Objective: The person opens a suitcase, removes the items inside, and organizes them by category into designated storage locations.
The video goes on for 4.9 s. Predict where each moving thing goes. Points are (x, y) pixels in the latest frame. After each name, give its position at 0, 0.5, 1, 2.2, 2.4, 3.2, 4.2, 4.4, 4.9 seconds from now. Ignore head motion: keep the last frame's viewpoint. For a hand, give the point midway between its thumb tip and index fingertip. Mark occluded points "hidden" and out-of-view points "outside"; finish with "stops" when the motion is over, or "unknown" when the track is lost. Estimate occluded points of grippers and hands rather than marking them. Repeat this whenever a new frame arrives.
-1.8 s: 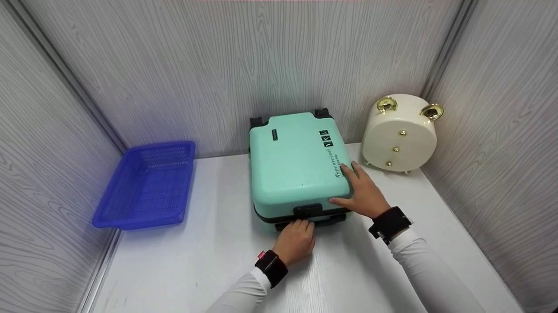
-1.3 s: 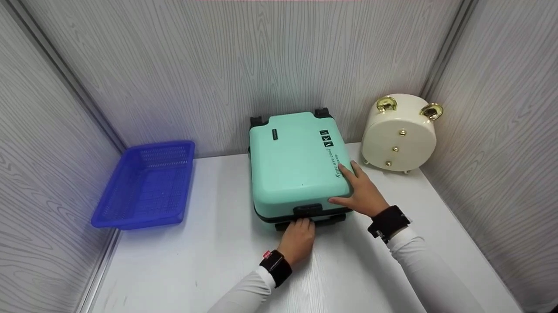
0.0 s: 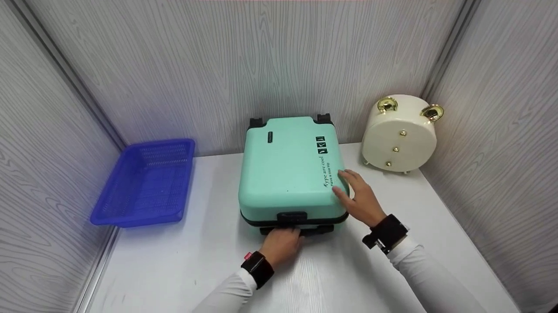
left hand: (295, 234) (295, 233) (294, 233) (296, 231) (297, 229) (300, 225) (300, 225) (302, 225) (308, 226)
right hand: (331, 175) (351, 188) (343, 195) (349, 207) (350, 209) (331, 223) (316, 218) (314, 205) (304, 187)

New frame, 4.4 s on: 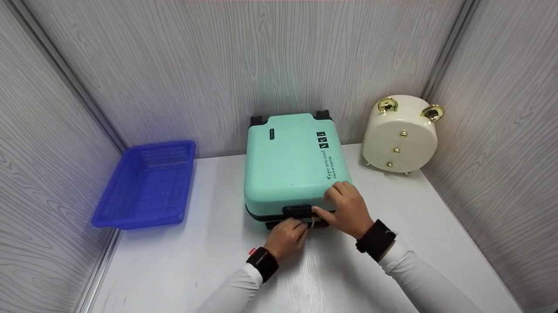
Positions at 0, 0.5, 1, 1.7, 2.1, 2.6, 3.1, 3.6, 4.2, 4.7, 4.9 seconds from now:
left hand: (303, 224) (309, 225) (306, 225) (296, 228) (279, 230) (254, 231) (243, 228) (236, 217) (238, 208) (240, 182) (246, 171)
right hand: (316, 201) (306, 183) (304, 184) unknown

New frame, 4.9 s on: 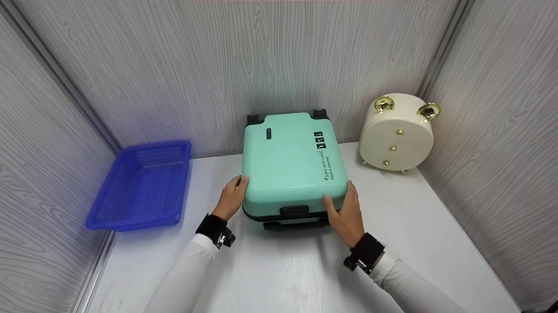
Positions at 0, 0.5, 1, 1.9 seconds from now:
left hand: (243, 172) (249, 174) (262, 186) (254, 181)
right hand: (334, 183) (335, 185) (348, 177) (345, 171)

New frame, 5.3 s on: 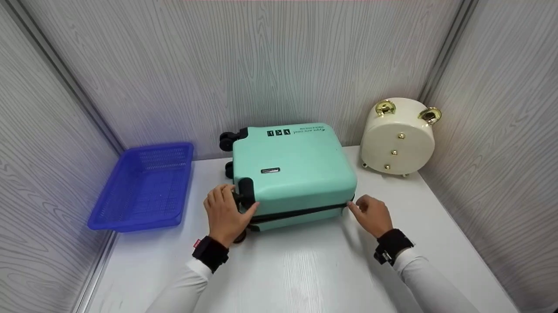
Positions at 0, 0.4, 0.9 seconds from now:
right hand: (348, 199) (336, 208) (338, 210)

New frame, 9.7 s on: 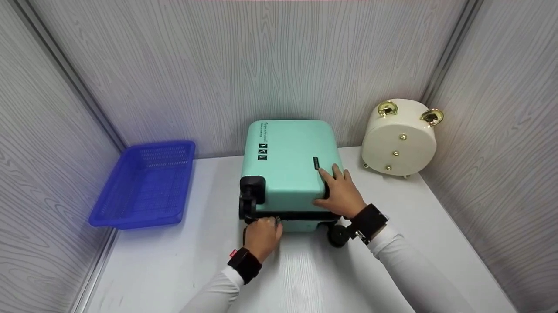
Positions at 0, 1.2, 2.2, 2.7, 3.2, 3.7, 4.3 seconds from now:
left hand: (273, 223) (246, 226) (230, 201) (231, 201) (231, 177) (237, 156) (251, 161)
right hand: (313, 181) (324, 180) (325, 180) (325, 180) (327, 164) (341, 149) (331, 160)

